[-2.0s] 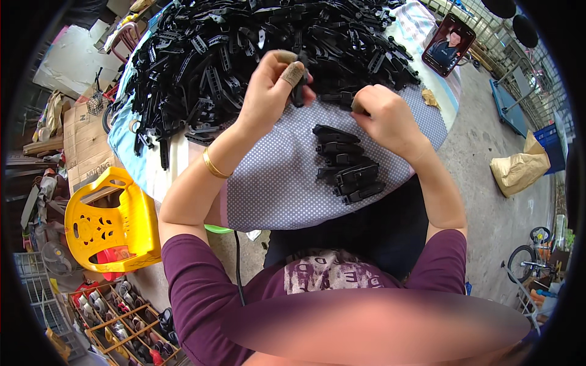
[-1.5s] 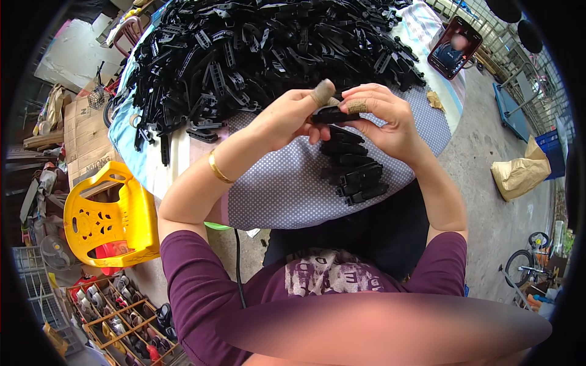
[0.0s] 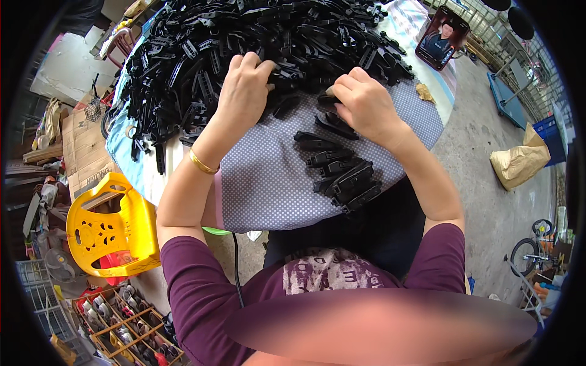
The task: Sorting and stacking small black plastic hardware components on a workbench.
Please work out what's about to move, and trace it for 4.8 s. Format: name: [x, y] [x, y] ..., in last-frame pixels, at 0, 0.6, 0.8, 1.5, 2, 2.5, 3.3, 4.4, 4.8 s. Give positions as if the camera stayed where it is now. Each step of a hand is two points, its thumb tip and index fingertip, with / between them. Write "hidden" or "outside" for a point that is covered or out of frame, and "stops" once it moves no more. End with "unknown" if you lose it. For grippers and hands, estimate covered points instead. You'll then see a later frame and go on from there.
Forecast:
black plastic clip piece: [273, 77] [318, 101] [320, 99] [327, 101] [353, 149] [355, 147] [355, 147] hidden hidden
black plastic clip piece: hidden hidden hidden hidden hidden [285, 93] [324, 100] [315, 103] [332, 111]
black plastic clip piece: hidden hidden hidden hidden [351, 97] [344, 99] [356, 90] [335, 106] [343, 110]
left hand: [267, 82]/[272, 62] [316, 92]/[319, 90] [318, 93]/[317, 95] [317, 111]/[320, 89] [334, 160]/[345, 138] [277, 95]/[282, 82] [313, 93]/[314, 91] [324, 110]/[329, 89] [325, 121]/[335, 89]
right hand: [339, 104]/[333, 92] [336, 110]/[332, 77] [334, 105]/[334, 87] [336, 112]/[338, 78] [365, 103]/[357, 87] [354, 107]/[353, 93] [344, 102]/[344, 81] [334, 123]/[331, 105] [339, 127]/[337, 100]

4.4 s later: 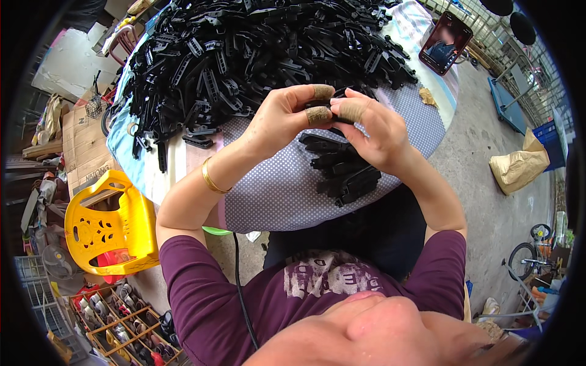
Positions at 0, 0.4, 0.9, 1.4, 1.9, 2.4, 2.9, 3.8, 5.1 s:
black plastic clip piece: [320, 104] [337, 112] [361, 155] [361, 155] [361, 155] [361, 155] hidden hidden hidden
black plastic clip piece: hidden hidden hidden hidden [307, 71] [314, 86] [320, 96] [335, 107] hidden
black plastic clip piece: hidden hidden hidden [351, 100] [344, 93] [332, 92] [342, 107] hidden hidden
left hand: [329, 112]/[334, 91] [330, 122]/[341, 91] [332, 127]/[343, 107] [293, 85]/[301, 74] [305, 81]/[304, 57] [319, 93]/[319, 77] [329, 102]/[328, 86] [338, 123]/[347, 101] [331, 108]/[333, 90]
right hand: [339, 124]/[337, 107] [344, 129]/[342, 102] [362, 97]/[354, 81] [353, 111]/[346, 90] [347, 106]/[352, 87] [342, 103]/[343, 86] [339, 112]/[340, 96] [370, 101]/[375, 83] [347, 114]/[343, 102]

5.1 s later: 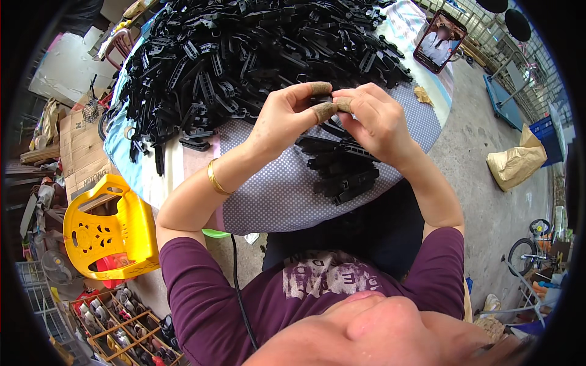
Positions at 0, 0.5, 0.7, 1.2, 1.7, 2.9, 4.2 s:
black plastic clip piece: [322, 100] [333, 105] [337, 106] [352, 155] stops
black plastic clip piece: hidden hidden hidden hidden [302, 87] [319, 97] [340, 118]
left hand: [327, 108]/[329, 90] [328, 114]/[330, 83] [331, 116]/[337, 88] [310, 98]/[311, 90] [283, 88]/[293, 77] [327, 107]/[328, 85] [298, 116]/[300, 100]
right hand: [342, 114]/[339, 102] [339, 123]/[338, 97] [343, 122]/[340, 100] [370, 84]/[368, 80] [359, 91]/[363, 79] [344, 109]/[338, 98] [361, 127]/[357, 118]

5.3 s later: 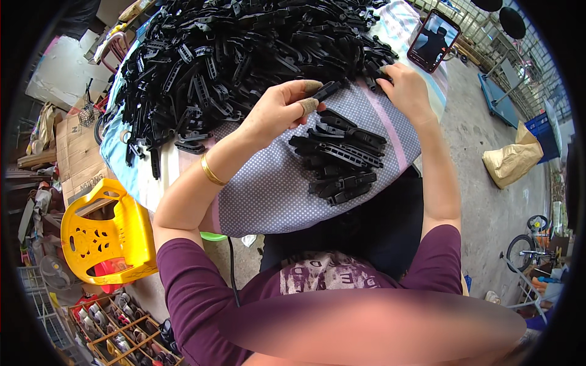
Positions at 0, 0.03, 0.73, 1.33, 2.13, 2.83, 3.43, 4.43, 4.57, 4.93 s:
black plastic clip piece: [324, 91] [324, 92] [318, 91] [319, 114] [328, 106] [331, 139] hidden hidden hidden hidden
black plastic clip piece: [381, 77] [381, 77] [387, 94] [332, 113] [339, 103] hidden hidden hidden hidden hidden
black plastic clip piece: hidden hidden hidden hidden hidden hidden [317, 87] [309, 94] stops
left hand: [314, 102]/[319, 88] [313, 101]/[318, 86] [305, 100]/[312, 84] [312, 117]/[330, 107] [318, 115]/[328, 84] [339, 154]/[351, 127] [311, 94]/[313, 78] [313, 106]/[316, 82] [309, 108]/[316, 82] [319, 107]/[319, 83]
right hand: [377, 79]/[384, 68] [377, 80]/[383, 71] [387, 104]/[390, 90] [344, 115]/[333, 112] [340, 124]/[337, 98] [367, 84]/[373, 73] [337, 94]/[330, 88] [325, 102]/[322, 86] [325, 100]/[323, 85] [328, 105]/[323, 92]

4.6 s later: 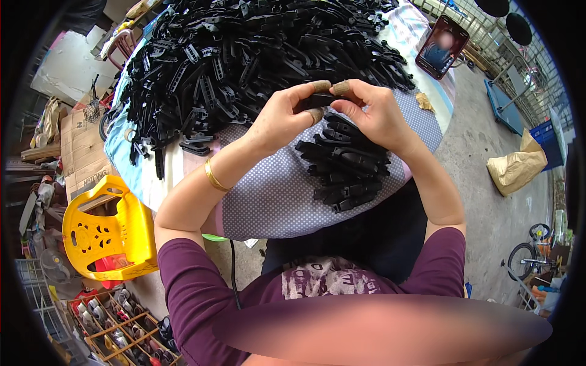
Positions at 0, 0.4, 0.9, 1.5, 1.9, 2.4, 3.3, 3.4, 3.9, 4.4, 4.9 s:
black plastic clip piece: [319, 101] [318, 103] [333, 109] [350, 150] hidden hidden hidden hidden hidden hidden hidden
black plastic clip piece: hidden hidden hidden hidden hidden [324, 83] [345, 100] [345, 100] [336, 97] stops
black plastic clip piece: hidden hidden hidden hidden hidden hidden [402, 80] [401, 80] [386, 66] [392, 71] [397, 57]
left hand: [317, 113]/[325, 87] [327, 113]/[328, 88] [322, 119]/[335, 88] [344, 162]/[366, 139] [359, 159]/[370, 132] [323, 81]/[335, 76] [331, 97]/[343, 91] [333, 97]/[342, 91] [324, 95]/[335, 88] stops
right hand: [334, 106]/[332, 90] [337, 111]/[332, 98] [338, 125]/[337, 101] [375, 88]/[381, 75] [378, 86]/[378, 60] [352, 93]/[355, 52] [398, 83]/[403, 74] [396, 84]/[402, 75] [380, 70]/[378, 54] [394, 74]/[394, 68] [394, 65]/[392, 49]

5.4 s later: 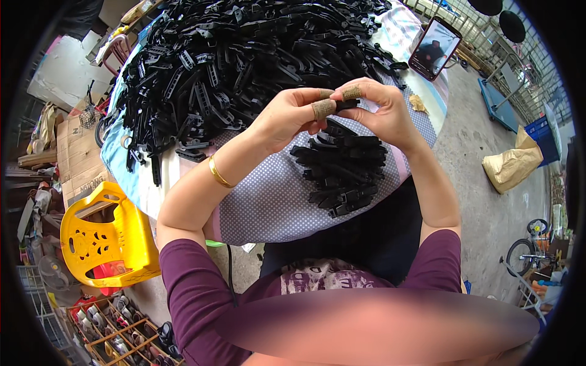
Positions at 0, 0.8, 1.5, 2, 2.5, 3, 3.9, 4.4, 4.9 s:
black plastic clip piece: hidden hidden [336, 88] [325, 96] [327, 98] [327, 98] [350, 156] hidden hidden
black plastic clip piece: hidden hidden hidden [390, 65] [384, 60] [349, 96] hidden hidden hidden
black plastic clip piece: hidden hidden hidden hidden hidden hidden hidden [311, 90] [331, 99]
left hand: [328, 96]/[337, 100] [337, 122]/[338, 94] [337, 109]/[333, 83] [327, 99]/[332, 84] [322, 96]/[331, 90] [329, 100]/[334, 96] [347, 169]/[367, 145] [323, 94]/[327, 82] [330, 112]/[329, 90]
right hand: [341, 115]/[336, 96] [376, 76]/[367, 62] [350, 94]/[350, 92] [388, 67]/[391, 58] [377, 66]/[374, 57] [343, 105]/[340, 91] [392, 105]/[397, 97] [348, 82]/[339, 71] [374, 60]/[377, 54]

